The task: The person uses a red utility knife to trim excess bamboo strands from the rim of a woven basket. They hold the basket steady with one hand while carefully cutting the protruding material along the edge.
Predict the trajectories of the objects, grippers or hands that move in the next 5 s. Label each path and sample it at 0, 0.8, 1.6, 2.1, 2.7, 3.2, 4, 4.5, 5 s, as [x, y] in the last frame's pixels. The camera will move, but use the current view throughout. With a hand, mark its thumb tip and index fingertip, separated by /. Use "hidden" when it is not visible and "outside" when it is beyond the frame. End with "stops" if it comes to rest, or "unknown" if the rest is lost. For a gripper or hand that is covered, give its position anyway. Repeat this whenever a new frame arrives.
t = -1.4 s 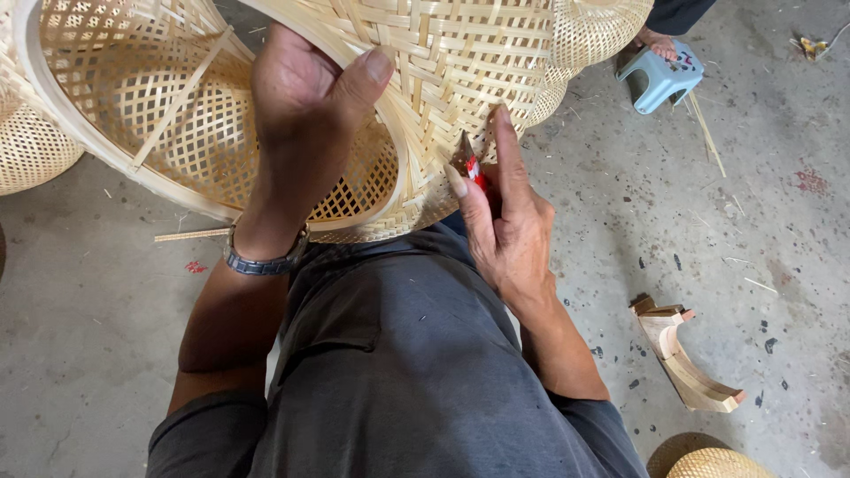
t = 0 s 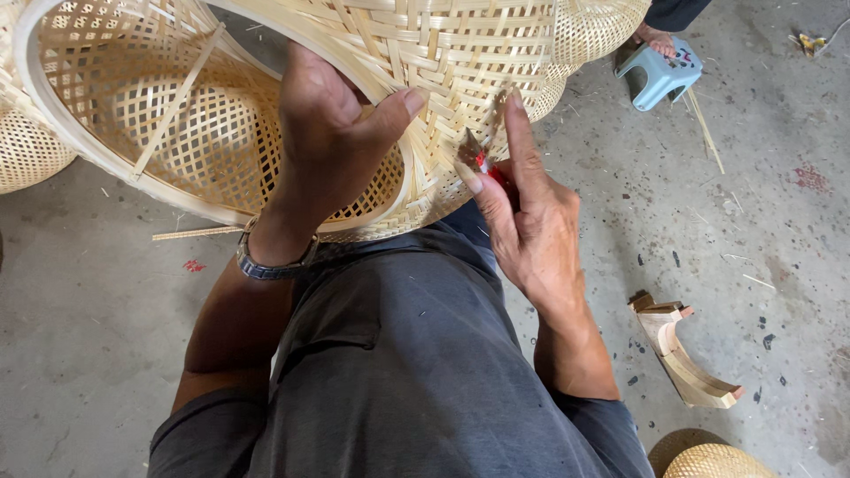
large woven bamboo basket: [286, 100] [285, 96] [290, 98] [289, 99] [290, 100] [299, 93] [289, 82] [286, 94] [286, 96]
red utility knife with wooden handle: [491, 174] [487, 174] [497, 171] [477, 166] [496, 150] [579, 122] [529, 152] [478, 184] [453, 176]
left hand: [412, 97]/[369, 30] [410, 98]/[362, 21] [422, 109]/[382, 43] [422, 109]/[380, 39] [421, 111]/[382, 43] [360, 48]/outside outside [376, 25]/outside [374, 33]/[382, 4]
right hand: [468, 175]/[518, 104] [468, 181]/[524, 105] [471, 176]/[509, 106] [454, 175]/[482, 98] [489, 143]/[499, 101] [554, 95]/[566, 56] [503, 129]/[533, 95] [427, 186]/[476, 100] [419, 181]/[448, 105]

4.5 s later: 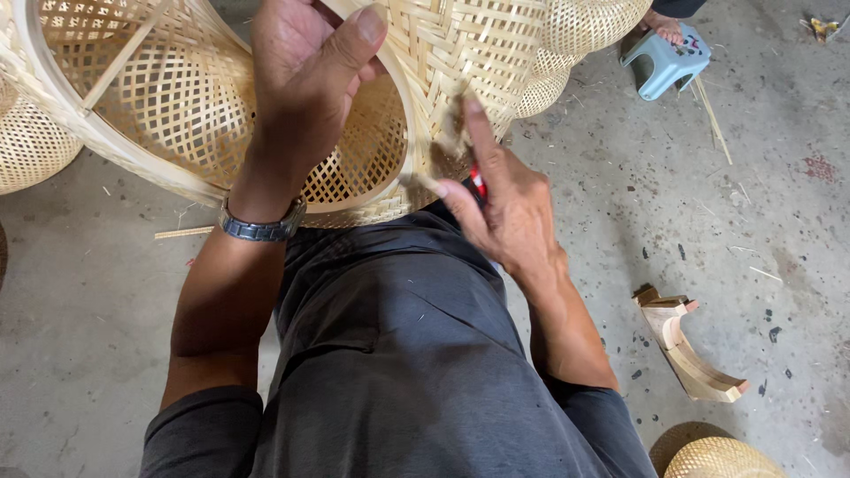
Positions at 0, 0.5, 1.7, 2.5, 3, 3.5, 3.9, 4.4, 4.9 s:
large woven bamboo basket: [279, 90] [278, 92] [275, 86] [278, 100] [272, 105] [273, 104] [278, 102] [271, 93] [260, 85]
red utility knife with wooden handle: [478, 182] [453, 173] [471, 192] [476, 163] [456, 160] [521, 149] [559, 142] [533, 147] [478, 148]
left hand: [371, 17]/outside [369, 26]/outside [342, 17]/outside [390, 14]/outside [390, 23]/outside [386, 25]/outside [369, 10]/outside [354, 6]/outside [354, 23]/outside
right hand: [426, 184]/[476, 95] [418, 179]/[447, 100] [441, 191]/[464, 128] [465, 187]/[471, 104] [458, 178]/[443, 120] [553, 93]/[568, 41] [547, 140]/[563, 123] [525, 154]/[548, 111] [470, 158]/[502, 93]

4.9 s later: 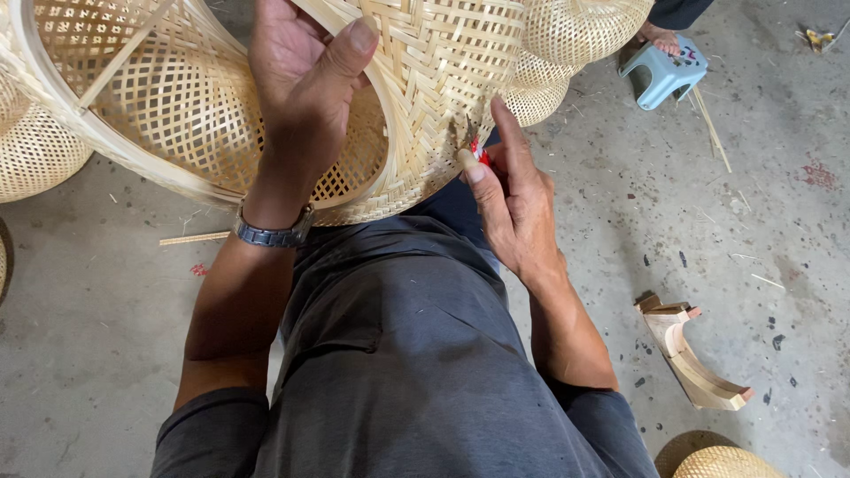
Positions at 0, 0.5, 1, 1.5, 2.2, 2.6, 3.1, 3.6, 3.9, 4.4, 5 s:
large woven bamboo basket: [270, 90] [271, 95] [272, 100] [272, 101] [267, 104] [274, 104] [280, 106] [275, 105] [276, 106] stops
red utility knife with wooden handle: [478, 151] [475, 148] [471, 149] [468, 149] [461, 151] [466, 159] [457, 170] stops
left hand: [360, 31]/outside [374, 53]/outside [407, 68]/[368, 14] [407, 76]/[363, 18] [403, 85]/[364, 26] [414, 90]/[375, 35] [416, 91]/[383, 39] [416, 96]/[383, 35] [417, 102]/[385, 45] [419, 106]/[391, 50] [414, 108]/[383, 47]
right hand: [470, 161]/[501, 99] [464, 157]/[496, 91] [461, 157]/[479, 125] [463, 157]/[471, 141] [452, 163]/[460, 143] [459, 171]/[464, 151] [446, 182]/[458, 164] [449, 162]/[462, 115] [449, 184]/[485, 115] [455, 178]/[486, 140] [451, 177]/[486, 149]

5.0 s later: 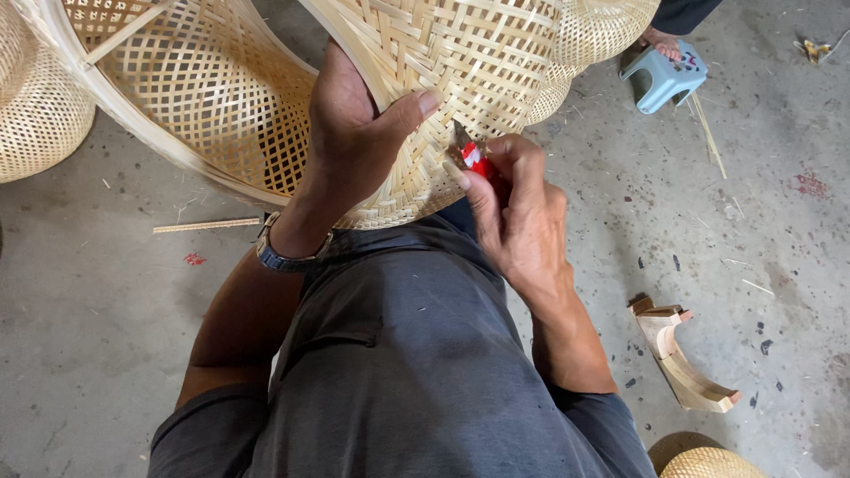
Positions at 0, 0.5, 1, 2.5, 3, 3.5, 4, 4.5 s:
large woven bamboo basket: [288, 96] [288, 92] [304, 93] [311, 92] [313, 93] [313, 91] [321, 87] [318, 84]
red utility knife with wooden handle: [475, 161] [475, 170] [481, 175] [506, 121] [515, 111] [518, 111] [580, 103] [536, 110]
left hand: [428, 98]/[398, 33] [431, 98]/[401, 38] [424, 93]/[411, 47] [455, 104]/[443, 63] [456, 108]/[443, 68] [451, 111]/[439, 74] [454, 118]/[442, 77] [453, 118]/[442, 81]
right hand: [463, 171]/[499, 143] [461, 181]/[496, 156] [468, 184]/[490, 166] [477, 147]/[506, 47] [489, 140]/[477, 73] [495, 125]/[486, 82] [555, 110]/[602, 39] [516, 135]/[539, 23]

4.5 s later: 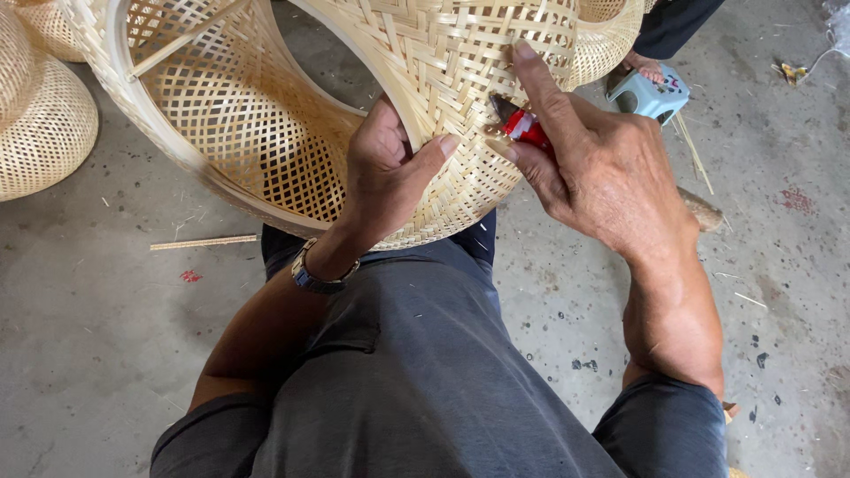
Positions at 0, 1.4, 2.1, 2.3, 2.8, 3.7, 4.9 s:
red utility knife with wooden handle: [526, 129] [522, 122] [518, 123] [518, 123] [516, 123] [531, 109] [531, 106]
right hand: [508, 151]/[526, 50] [508, 145]/[510, 31] [505, 149]/[507, 35] [505, 150]/[508, 36] [505, 145]/[506, 38] [496, 133]/[482, 88] [526, 127]/[489, 79]

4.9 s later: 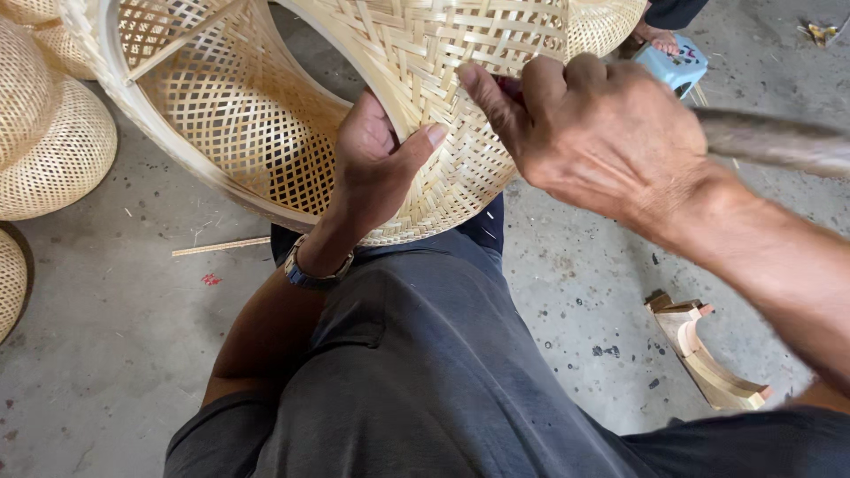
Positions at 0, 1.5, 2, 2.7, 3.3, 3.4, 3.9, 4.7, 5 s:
large woven bamboo basket: [319, 104] [301, 118] [298, 118] [300, 115] [297, 116] [296, 115] [295, 115] [283, 116] [294, 113]
red utility knife with wooden handle: [515, 90] [489, 146] [491, 132] [511, 172] [466, 165] [464, 167] [476, 164] [604, 101] [570, 120]
left hand: [435, 127]/[423, 91] [420, 63]/[425, 39] [421, 63]/[430, 36] [417, 53]/[429, 31] [419, 52]/[433, 29] [420, 50]/[432, 31] [415, 52]/[428, 33] [385, 47]/[416, 30] [388, 31]/[411, 29]
right hand: [512, 112]/[471, 64] [471, 168]/[477, 79] [460, 153]/[440, 104] [487, 185]/[504, 116] [443, 183]/[447, 97] [444, 186]/[449, 104] [456, 177]/[471, 101] [576, 94]/[597, 51] [564, 122]/[568, 97]

